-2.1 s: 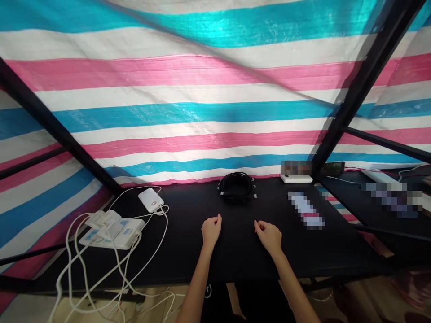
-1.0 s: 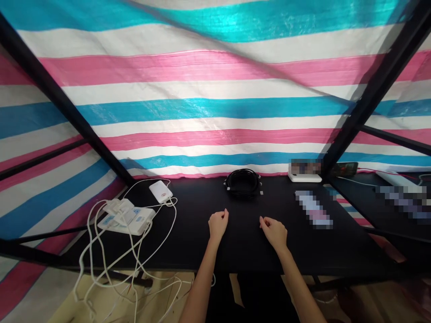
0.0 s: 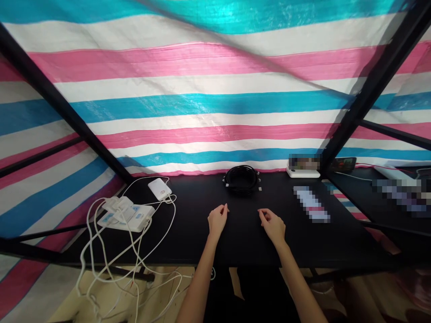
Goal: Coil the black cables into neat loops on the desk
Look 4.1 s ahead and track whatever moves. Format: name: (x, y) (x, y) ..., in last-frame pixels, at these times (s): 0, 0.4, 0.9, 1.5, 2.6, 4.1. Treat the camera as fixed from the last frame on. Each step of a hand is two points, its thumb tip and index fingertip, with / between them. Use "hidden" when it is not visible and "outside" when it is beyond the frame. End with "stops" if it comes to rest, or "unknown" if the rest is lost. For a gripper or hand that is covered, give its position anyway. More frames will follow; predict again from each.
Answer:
bundle of coiled black cables: (242, 179) (242, 179) (242, 179) (242, 179) (242, 179) (196, 184)
left hand: (226, 205)/(228, 213) (226, 207)/(228, 207) (226, 207)/(228, 208) (226, 207)/(228, 209) (253, 199)/(254, 186) (205, 195)/(205, 191)

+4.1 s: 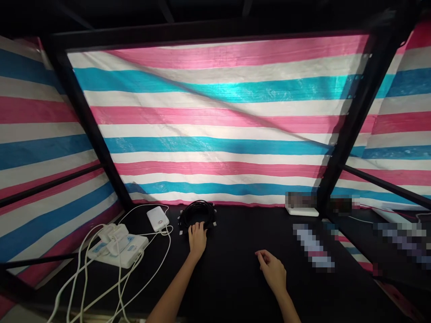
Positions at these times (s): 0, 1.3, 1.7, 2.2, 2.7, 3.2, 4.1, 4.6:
black HDMI cable: hidden hidden (226, 235) (233, 254) (231, 250) (232, 249) (249, 253) (247, 253)
right hand: (260, 253)/(256, 259) (261, 253)/(257, 256) (262, 252)/(258, 255) (262, 252)/(258, 255) (262, 251)/(258, 254) (249, 256)/(248, 257) (277, 247)/(269, 241) (262, 252)/(265, 240)

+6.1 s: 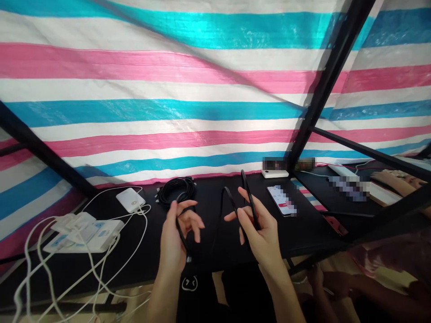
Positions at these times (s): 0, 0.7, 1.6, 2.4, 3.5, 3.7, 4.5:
black HDMI cable: (219, 217) (211, 220) (198, 216) (236, 226) (210, 224) (213, 218) (189, 222)
left hand: (180, 202)/(197, 205) (203, 211)/(205, 215) (212, 221)/(218, 228) (214, 227)/(220, 254) (207, 217)/(222, 216) (191, 214)/(210, 210) (198, 244)/(208, 246)
right hand: (238, 211)/(237, 190) (241, 219)/(228, 207) (226, 227)/(217, 232) (223, 246)/(213, 244) (205, 244)/(205, 244) (220, 227)/(214, 233) (220, 234)/(215, 218)

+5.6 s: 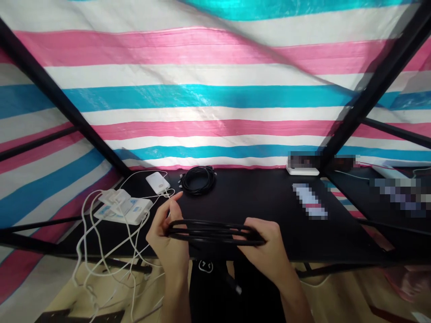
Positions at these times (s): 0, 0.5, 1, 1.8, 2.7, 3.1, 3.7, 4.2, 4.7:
black HDMI cable: (214, 235) (240, 224) (239, 224) (242, 220) (249, 228) (247, 235) (244, 242) (229, 211) (252, 204)
left hand: (177, 202)/(182, 193) (211, 204)/(213, 200) (215, 202)/(214, 194) (218, 214)/(219, 191) (243, 212)/(240, 226) (242, 218)/(235, 235) (242, 227)/(231, 243) (206, 213)/(198, 231) (228, 212)/(227, 238)
right hand: (234, 234)/(253, 253) (258, 227)/(261, 252) unknown

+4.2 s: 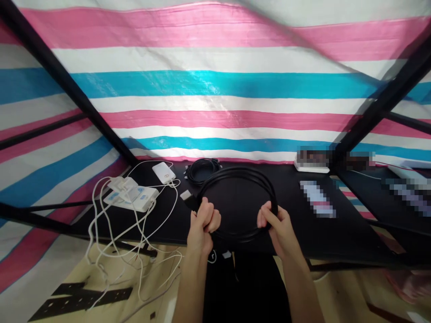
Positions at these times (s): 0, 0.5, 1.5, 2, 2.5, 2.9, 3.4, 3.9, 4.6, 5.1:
black HDMI cable: (236, 204) (260, 199) (267, 232) (263, 232) (248, 223) (247, 212) (248, 211) (248, 208) (244, 178) (243, 170)
left hand: (213, 205)/(204, 222) (235, 205)/(233, 230) (244, 213)/(231, 234) (243, 219)/(241, 220) (218, 218)/(216, 237) (232, 203)/(222, 223) (246, 224)/(240, 225) (236, 230)/(247, 221) (247, 191)/(250, 187) (242, 184)/(249, 176)
right hand: (259, 207)/(264, 218) (284, 209)/(287, 247) (278, 215)/(278, 201) (283, 212)/(281, 200) (273, 215)/(260, 217) (264, 210)/(261, 219) (263, 206)/(263, 202) (274, 203)/(271, 202) (281, 204)/(278, 204) (273, 203)/(269, 203)

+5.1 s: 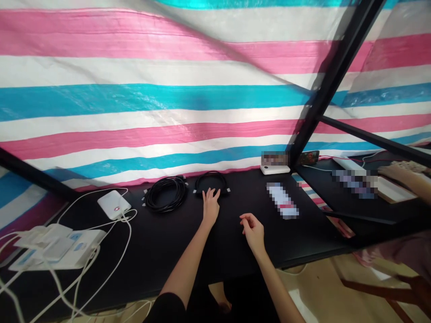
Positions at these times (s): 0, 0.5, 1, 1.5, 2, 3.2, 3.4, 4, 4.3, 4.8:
black HDMI cable: hidden hidden hidden hidden hidden hidden hidden (149, 188) (124, 194) (191, 238)
left hand: (212, 201)/(220, 190) (220, 197)/(220, 189) (214, 201)/(219, 195) (217, 205)/(220, 209) (216, 205)/(219, 210) (180, 202)/(177, 195) (178, 200)/(179, 198) (153, 187)/(151, 192) (120, 194)/(115, 196) (169, 246)/(169, 243)

